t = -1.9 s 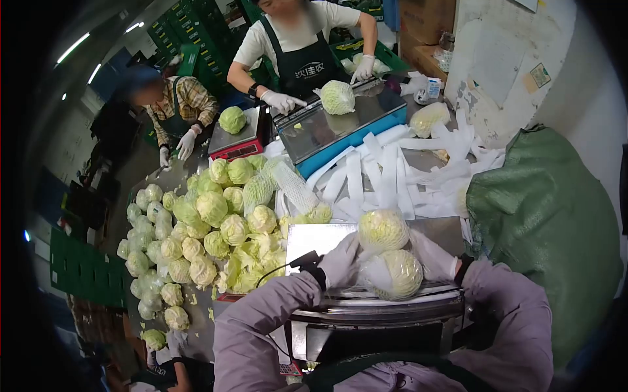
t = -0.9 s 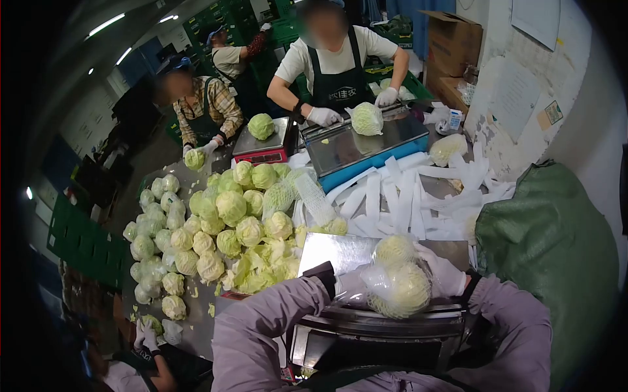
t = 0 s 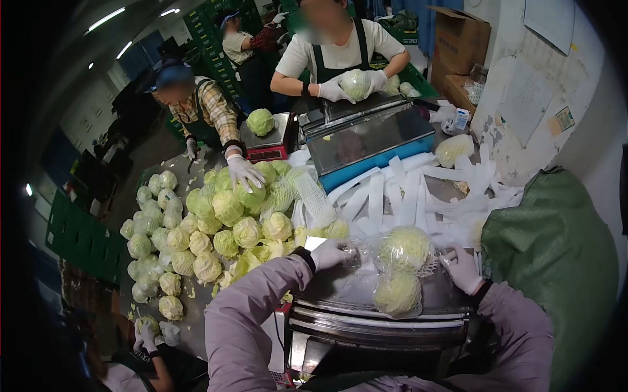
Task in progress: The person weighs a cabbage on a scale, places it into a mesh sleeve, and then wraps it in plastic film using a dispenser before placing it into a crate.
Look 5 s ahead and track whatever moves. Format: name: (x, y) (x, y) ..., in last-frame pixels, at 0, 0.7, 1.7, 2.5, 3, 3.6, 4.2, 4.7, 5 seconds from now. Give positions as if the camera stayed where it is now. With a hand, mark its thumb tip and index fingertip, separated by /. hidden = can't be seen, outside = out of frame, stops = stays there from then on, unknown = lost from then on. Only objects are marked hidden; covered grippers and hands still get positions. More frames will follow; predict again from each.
pair of cabbages in mesh sleeves: (402, 271) (398, 298) (335, 391) outside outside outside outside (433, 304) (441, 192)
clear plastic film: (397, 265) (394, 300) outside outside outside outside outside (433, 304) (441, 192)
left hand: (356, 255)/(357, 252) (386, 300)/(394, 273) (272, 374)/(287, 383) outside outside outside outside (231, 367)/(224, 348) (176, 341)/(174, 334)
right hand: (437, 262)/(441, 251) (412, 309)/(422, 268) outside outside outside outside outside (453, 290)/(432, 274) (460, 173)/(446, 176)

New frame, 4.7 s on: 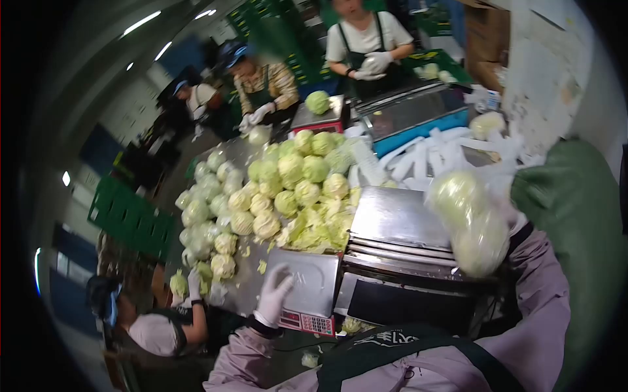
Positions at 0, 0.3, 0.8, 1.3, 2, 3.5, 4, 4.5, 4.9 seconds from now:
pair of cabbages in mesh sleeves: (468, 221) (474, 154) (465, 146) stops
clear plastic film: (468, 221) (474, 154) (466, 147) stops
green cabbage: (314, 169) (314, 169) (316, 168) (319, 172) (331, 291) (282, 287) (295, 282) stops
pale green cabbage: (286, 203) (286, 203) (286, 203) (286, 203) (286, 203) (286, 203) (286, 203) (288, 202) (274, 206)
left hand: (291, 280)/(287, 265) (236, 268)/(234, 266) (314, 177)/(307, 151) (316, 172)/(298, 161) (314, 322)/(304, 286) (271, 303)/(261, 274) (266, 256)/(265, 237) (285, 212)/(277, 194) (276, 217)/(266, 200)
right hand: (481, 201)/(465, 193) (488, 136)/(478, 141) (482, 152)/(486, 147) (402, 192)/(403, 180) (331, 297)/(333, 278) (277, 287)/(279, 283) (285, 293)/(293, 270) (327, 289)/(337, 274) (409, 236)/(414, 223)

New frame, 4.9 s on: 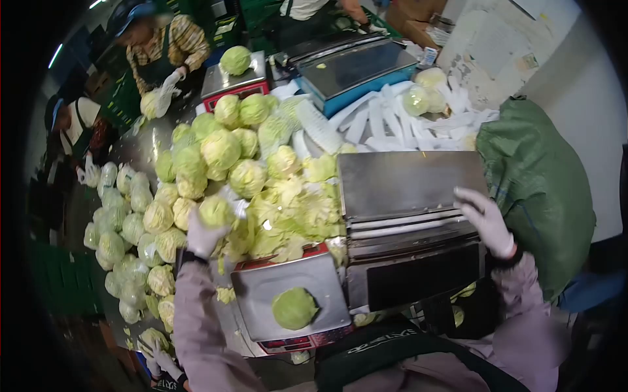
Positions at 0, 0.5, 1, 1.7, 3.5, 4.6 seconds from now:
green cabbage: (294, 308) (294, 308) (294, 308) (294, 308) (294, 308) (349, 350)
pale green cabbage: (215, 212) (249, 322) (259, 325) (264, 320) stops
white foam mesh sleeve: hidden hidden hidden (390, 311) (369, 332) (349, 333)
left hand: (226, 229)/(202, 207) (266, 331)/(240, 313) (272, 330)/(229, 316) (307, 374)/(285, 354) (348, 371)/(352, 355) (310, 341)/(334, 331)
right hand: (462, 210)/(456, 194) (419, 145)/(407, 139) (426, 113)/(425, 107) (426, 282)/(427, 285) (365, 343)/(359, 343) (376, 321)/(365, 325)

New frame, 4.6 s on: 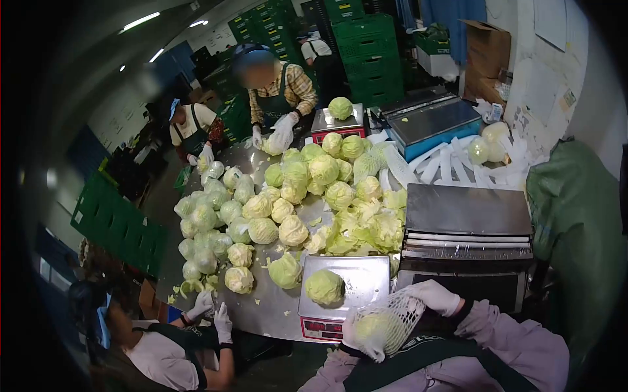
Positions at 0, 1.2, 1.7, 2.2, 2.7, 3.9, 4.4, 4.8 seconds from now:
green cabbage: (377, 331) (373, 295) (375, 292) (371, 296) stops
pale green cabbage: (325, 287) (325, 287) (325, 287) (325, 287) (325, 287) (325, 287) (325, 287) (305, 311)
white foam mesh sleeve: (383, 325) (369, 300) stops
white foam mesh sleeve: hidden hidden hidden (460, 141) (378, 244) (406, 298) (318, 295) (310, 318)
left hand: (349, 311)/(371, 306) (379, 293)/(371, 276) (381, 289)/(368, 273) (376, 295)/(363, 281) (380, 256)/(378, 247) (352, 327)/(360, 319) (304, 308)/(302, 307) (288, 316)/(306, 302)
right hand: (405, 296)/(396, 300) (481, 175)/(480, 175) (479, 182)/(477, 177) (470, 169)/(468, 161) (422, 269)/(411, 256) (391, 310)/(374, 311) (319, 273)/(324, 266) (309, 299)/(317, 295)

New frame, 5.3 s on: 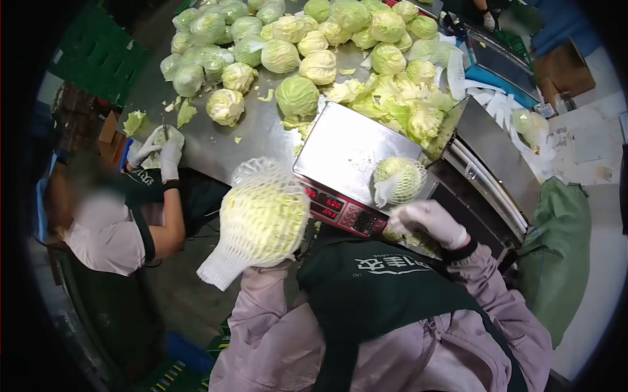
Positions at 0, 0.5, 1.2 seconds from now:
pale green cabbage: (263, 220) (235, 222) hidden
white foam mesh sleeve: (259, 221) (230, 227) hidden
left hand: (235, 220)/(260, 194) (208, 231)/(230, 204) unknown
right hand: (404, 209)/(391, 213) (360, 232)/(362, 231) (405, 206)/(419, 169)

